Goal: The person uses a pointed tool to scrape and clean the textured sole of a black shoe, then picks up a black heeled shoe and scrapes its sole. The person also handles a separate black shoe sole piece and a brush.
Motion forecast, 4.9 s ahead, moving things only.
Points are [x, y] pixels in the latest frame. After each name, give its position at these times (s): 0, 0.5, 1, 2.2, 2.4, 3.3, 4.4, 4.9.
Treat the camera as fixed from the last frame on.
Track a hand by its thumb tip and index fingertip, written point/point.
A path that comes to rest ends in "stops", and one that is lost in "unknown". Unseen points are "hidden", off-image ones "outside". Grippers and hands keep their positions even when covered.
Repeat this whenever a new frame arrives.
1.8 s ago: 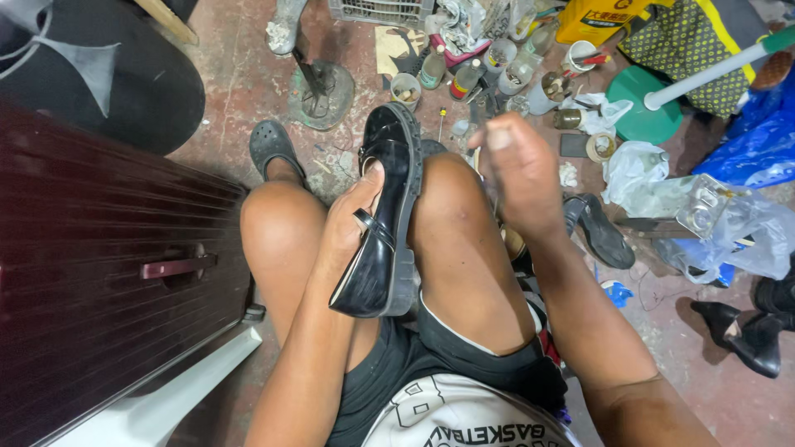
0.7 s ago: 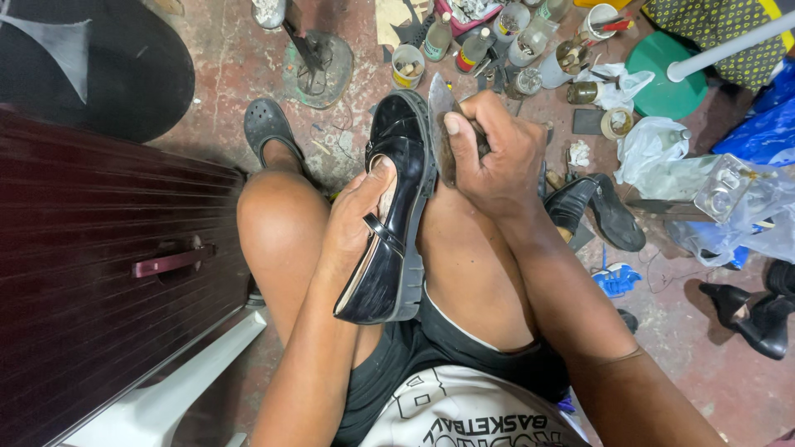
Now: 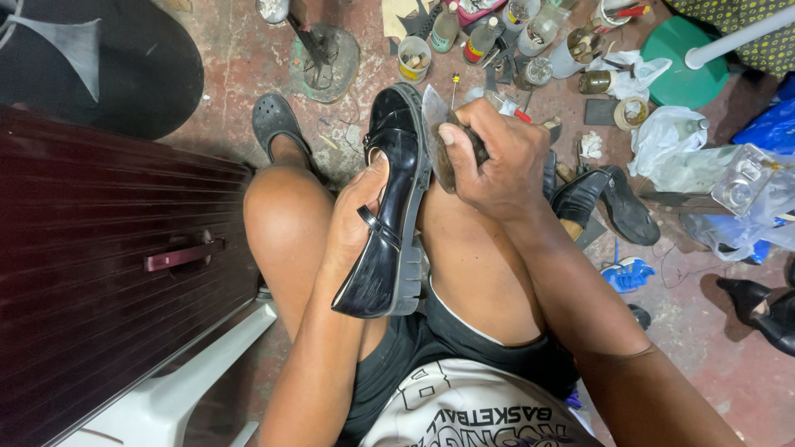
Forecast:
black strap shoe: [389, 202] [391, 204] [390, 202] [394, 199] [393, 197] [401, 195] [391, 194] [391, 186]
curved cobbler's knife: [442, 137] [447, 150] [447, 163] [444, 160] [445, 161] [448, 146] [443, 172] [444, 178]
right hand: [444, 127]/[462, 128] [445, 140]/[465, 140] [444, 154]/[464, 151] [448, 148]/[465, 150] [447, 151]/[468, 152] [459, 123]/[470, 143] [450, 152]/[468, 161] [454, 160]/[461, 162]

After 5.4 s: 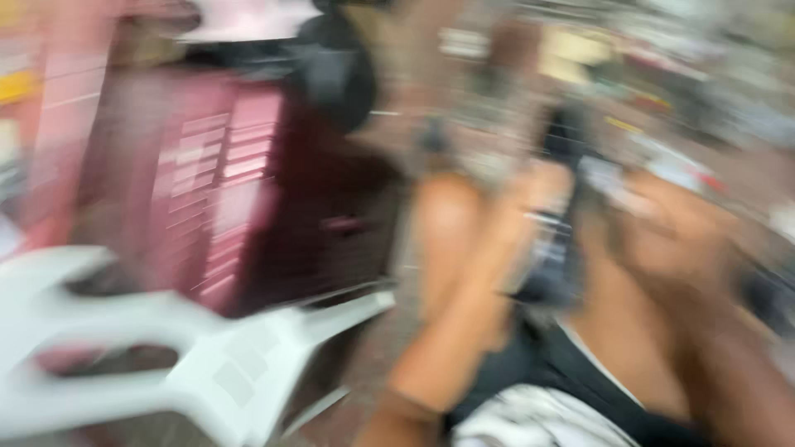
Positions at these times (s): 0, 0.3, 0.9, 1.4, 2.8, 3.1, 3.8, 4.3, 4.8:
black strap shoe: [556, 211] [585, 228] [536, 226] [487, 193] [541, 226] [478, 215] [454, 213] [444, 204] [433, 195]
curved cobbler's knife: [609, 184] [606, 194] [600, 212] [635, 273] [724, 215] [700, 236] [735, 209] [734, 193] [714, 197]
left hand: [566, 188]/[584, 195] [580, 172]/[595, 176] [528, 188]/[555, 200] [478, 173]/[510, 176] [533, 208]/[535, 182] [478, 193]/[495, 186] [443, 199]/[475, 194] [376, 258]/[384, 262] [435, 206]/[461, 185]

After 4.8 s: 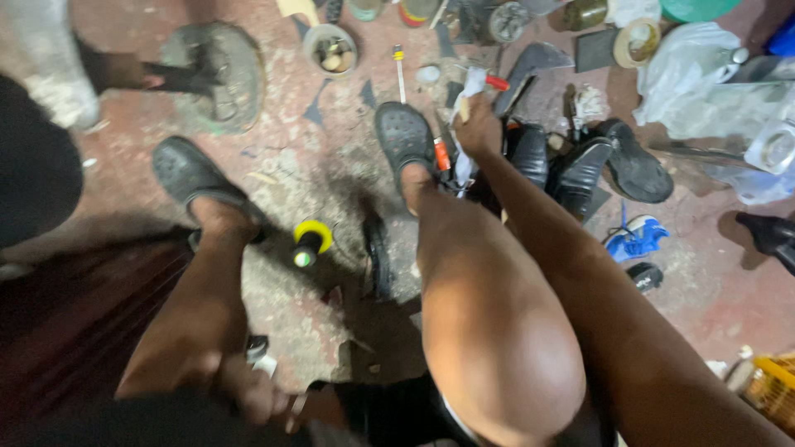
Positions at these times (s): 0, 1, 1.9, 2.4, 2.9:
black strap shoe: [161, 425] outside outside [354, 376] [307, 438]
wooden-handled awl: [463, 110] outside outside outside outside
left hand: [185, 414]/[201, 373] outside outside [375, 440]/[384, 379] outside/[368, 416]
right hand: [458, 116]/[472, 99] outside outside outside/[465, 429] outside

